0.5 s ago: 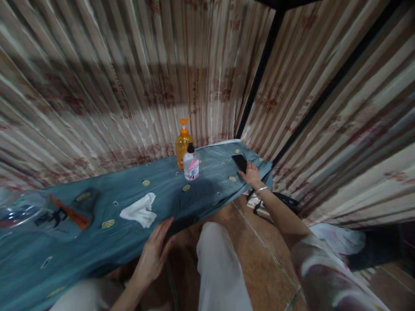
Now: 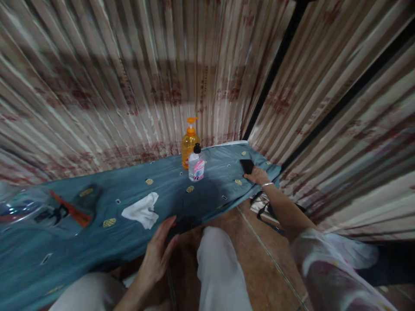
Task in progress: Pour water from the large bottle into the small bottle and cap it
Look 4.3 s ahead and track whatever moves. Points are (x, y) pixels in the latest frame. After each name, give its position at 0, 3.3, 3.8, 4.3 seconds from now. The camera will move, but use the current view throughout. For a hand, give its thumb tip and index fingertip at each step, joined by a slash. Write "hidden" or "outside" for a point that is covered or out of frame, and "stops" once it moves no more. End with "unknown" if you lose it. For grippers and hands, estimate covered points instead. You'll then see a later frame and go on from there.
black smartphone: (247, 167) hidden hidden (127, 217)
right hand: (244, 175)/(251, 172) (143, 214)/(144, 211) (142, 213)/(148, 211) (132, 227)/(134, 227)

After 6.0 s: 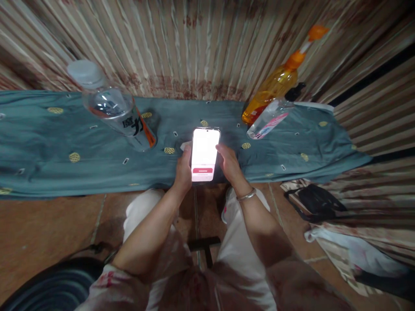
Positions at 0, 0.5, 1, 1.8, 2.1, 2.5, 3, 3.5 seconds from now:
black smartphone: (205, 155) (206, 155) (202, 153) (197, 150) stops
left hand: (187, 144)/(198, 143) (189, 144)/(201, 144) (184, 142)/(197, 143) (179, 139)/(193, 141) stops
right hand: (212, 145)/(206, 148) (213, 143)/(207, 148) (211, 146)/(207, 151) (202, 155)/(198, 157) (204, 156)/(199, 158) (204, 158)/(195, 154) (206, 159)/(196, 150) (199, 166)/(194, 147)

